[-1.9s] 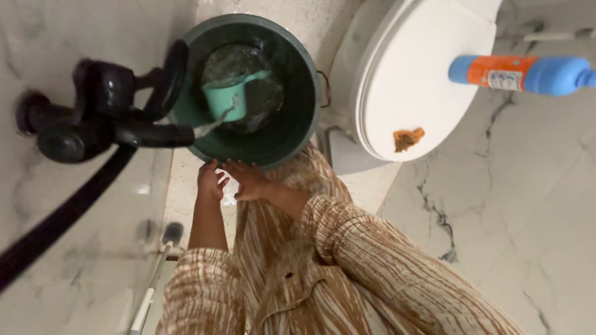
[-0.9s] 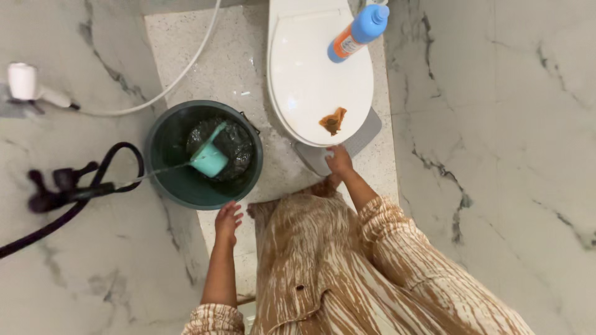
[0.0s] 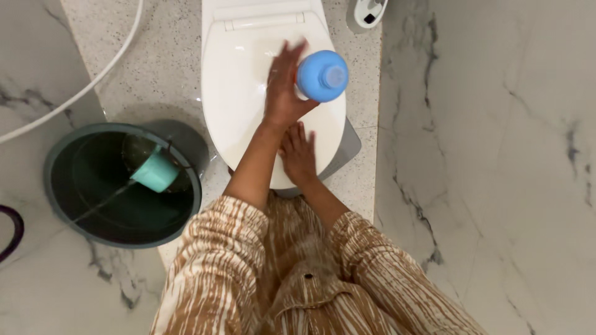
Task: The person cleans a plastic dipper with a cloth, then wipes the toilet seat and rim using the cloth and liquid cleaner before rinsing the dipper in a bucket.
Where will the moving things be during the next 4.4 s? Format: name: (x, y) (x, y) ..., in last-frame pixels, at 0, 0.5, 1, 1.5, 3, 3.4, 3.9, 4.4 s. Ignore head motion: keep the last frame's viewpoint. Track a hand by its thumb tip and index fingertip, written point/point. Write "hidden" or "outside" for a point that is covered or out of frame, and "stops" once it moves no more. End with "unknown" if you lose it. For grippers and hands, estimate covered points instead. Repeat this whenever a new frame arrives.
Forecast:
blue cleaner bottle with orange label: (319, 77) (178, 153) (179, 165) (183, 159) (191, 172) (205, 175) (165, 193) (180, 193)
small orange-brown cloth: hidden hidden hidden hidden (297, 98) (302, 105) (290, 91) (276, 74)
left hand: (322, 99)/(301, 46) (221, 149)/(185, 130) (194, 163)/(156, 143) (183, 149)/(136, 128) (194, 166)/(149, 142) (210, 170)/(166, 142) (204, 177)/(158, 159) (207, 188)/(162, 165)
right hand: (282, 149)/(287, 127) (252, 130)/(249, 104) (293, 27)/outside (318, 108)/(324, 82) (295, 122)/(306, 98) (288, 111)/(312, 96) (303, 188)/(317, 181) (267, 95)/(279, 67)

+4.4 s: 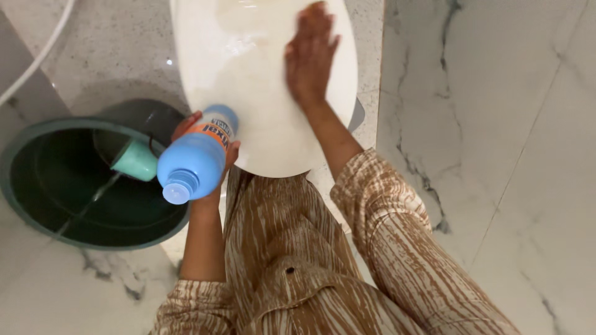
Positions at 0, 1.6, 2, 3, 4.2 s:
blue cleaner bottle with orange label: (199, 156) (214, 118) (177, 159) (205, 276) outside
small orange-brown cloth: (315, 9) hidden (308, 53) (276, 220) (353, 290)
mint green plastic dipper: (136, 161) (136, 161) (136, 161) (136, 161) (173, 101)
left hand: (241, 142)/(195, 119) (249, 121)/(214, 96) (250, 131)/(214, 112) (323, 137)/(271, 109) (160, 119)/(160, 122)
right hand: (289, 43)/(303, 9) outside (374, 16)/(359, 34) (312, 133)/(325, 96) (258, 106)/(256, 100)

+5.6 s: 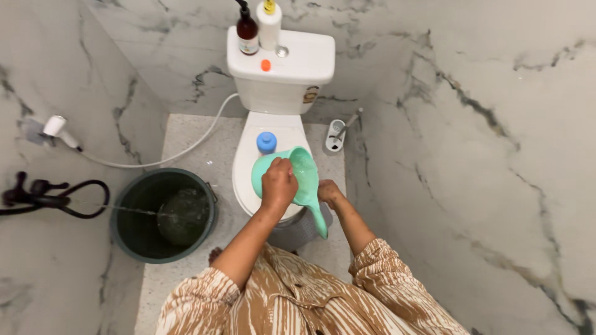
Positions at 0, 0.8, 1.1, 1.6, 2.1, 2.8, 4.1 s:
mint green plastic dipper: (294, 177) (331, 158) (356, 101) (367, 80) (350, 92) (365, 83) (354, 122)
small orange bottle cap: (265, 65) (265, 65) (265, 65) (265, 65) (265, 65) (265, 65) (272, 23)
left hand: (287, 171)/(289, 172) (296, 159)/(289, 145) (241, 166)/(233, 154) (217, 176)/(213, 170) (244, 172)/(236, 160) (251, 177)/(249, 174) (258, 116)/(258, 117)
right hand: (313, 192)/(312, 192) (355, 169)/(352, 170) (361, 109)/(363, 112) (363, 89)/(366, 91) (356, 93)/(356, 96) (363, 102)/(362, 105) (351, 149)/(353, 148)

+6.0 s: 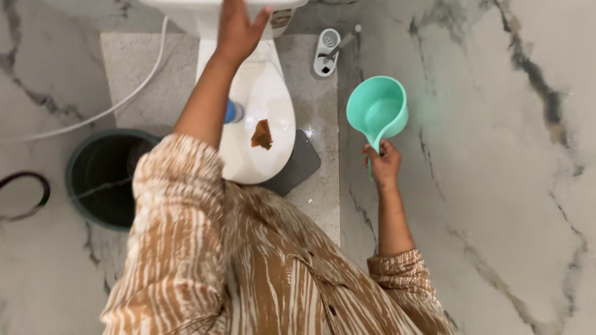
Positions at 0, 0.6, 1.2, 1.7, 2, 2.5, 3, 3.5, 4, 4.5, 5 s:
small orange-brown cloth: (262, 135) (262, 135) (262, 135) (262, 135) (262, 135) (262, 135) (262, 135) (270, 81) (255, 87) (249, 101) (255, 112)
mint green plastic dipper: (377, 110) (280, 171) (195, 165) (189, 163) (194, 146) (183, 176) (222, 160) (319, 148) (309, 113) (289, 115) (293, 105)
left hand: (269, 11)/outside (217, 193)/(204, 176) (178, 218)/(163, 204) (192, 216)/(177, 204) (191, 198)/(181, 187) (194, 202)/(176, 191) (231, 186)/(230, 180) (289, 141)/(289, 130) (277, 142)/(278, 126) (279, 142)/(278, 138) (284, 136)/(283, 133)
right hand: (367, 146)/(368, 144) (310, 189)/(307, 188) (208, 183)/(213, 175) (214, 183)/(205, 174) (215, 163)/(210, 157) (196, 183)/(197, 178) (255, 185)/(250, 166) (324, 175)/(331, 164) (314, 138)/(316, 125) (298, 142)/(299, 127) (298, 142)/(297, 125)

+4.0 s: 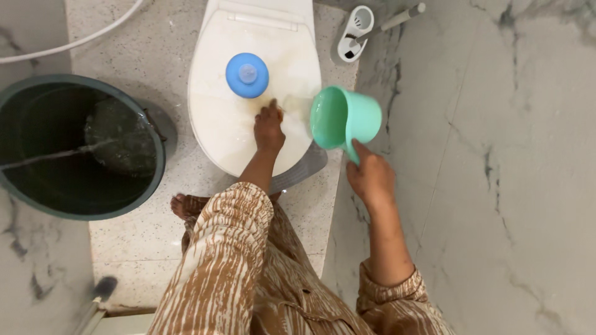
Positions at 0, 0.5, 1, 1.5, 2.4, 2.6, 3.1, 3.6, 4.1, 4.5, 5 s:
small orange-brown cloth: (278, 114) (260, 122) (265, 129) (223, 154) (148, 197) (148, 197) (149, 198) (166, 334) outside outside outside
mint green plastic dipper: (345, 118) (316, 127) (322, 111) (327, 113) (132, 149) (166, 133) (150, 140) (195, 203) (363, 244) (400, 241) (402, 87)
left hand: (277, 127)/(277, 104) (278, 127)/(279, 122) (286, 120)/(284, 112) (283, 115)/(290, 125) (198, 197)/(203, 196) (199, 195)/(200, 194) (189, 199)/(194, 196) (217, 193)/(224, 192) (309, 154)/(310, 166) (313, 157)/(313, 167) (248, 142)/(251, 149)
right hand: (353, 163)/(355, 139) (334, 177)/(334, 151) (333, 177)/(332, 150) (334, 186)/(336, 163) (182, 169)/(177, 165) (187, 152)/(187, 152) (172, 158)/(175, 153) (249, 244)/(254, 234) (371, 290)/(385, 280) (405, 291)/(414, 278) (453, 82)/(449, 104)

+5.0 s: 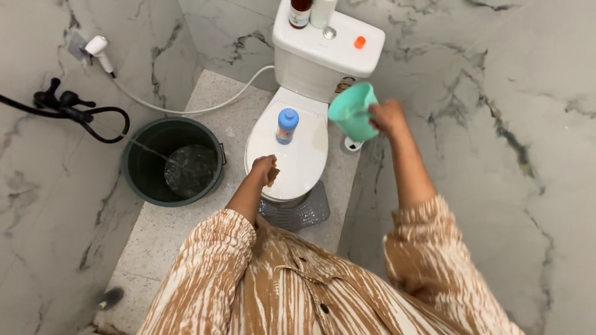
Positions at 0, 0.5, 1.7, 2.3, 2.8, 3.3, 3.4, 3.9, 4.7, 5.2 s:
blue cleaner bottle with orange label: (287, 125) (287, 125) (287, 125) (287, 125) (287, 125) (287, 125) (287, 125) (287, 125) (319, 127) (283, 138)
small orange-brown cloth: (272, 175) (259, 174) (206, 190) (184, 210) (185, 225) (199, 222) (204, 223) (211, 211) hidden hidden
mint green plastic dipper: (354, 112) (343, 71) outside (258, 181) (232, 187) (216, 171) (215, 171) (222, 149) stops
left hand: (274, 155)/(274, 160) (257, 156)/(258, 160) (195, 173)/(199, 176) (171, 197)/(174, 198) (172, 213)/(176, 213) (189, 212)/(193, 211) (195, 209)/(199, 209) (206, 196)/(211, 196) (279, 166)/(267, 159) (287, 149)/(277, 132)
right hand: (372, 108)/(373, 119) (365, 60)/(365, 63) (206, 11)/(208, 19) (271, 181)/(273, 189) (236, 189)/(237, 193) (218, 179)/(221, 177) (218, 178)/(224, 174) (259, 170)/(257, 164) (307, 137)/(323, 122) (312, 155)/(316, 153)

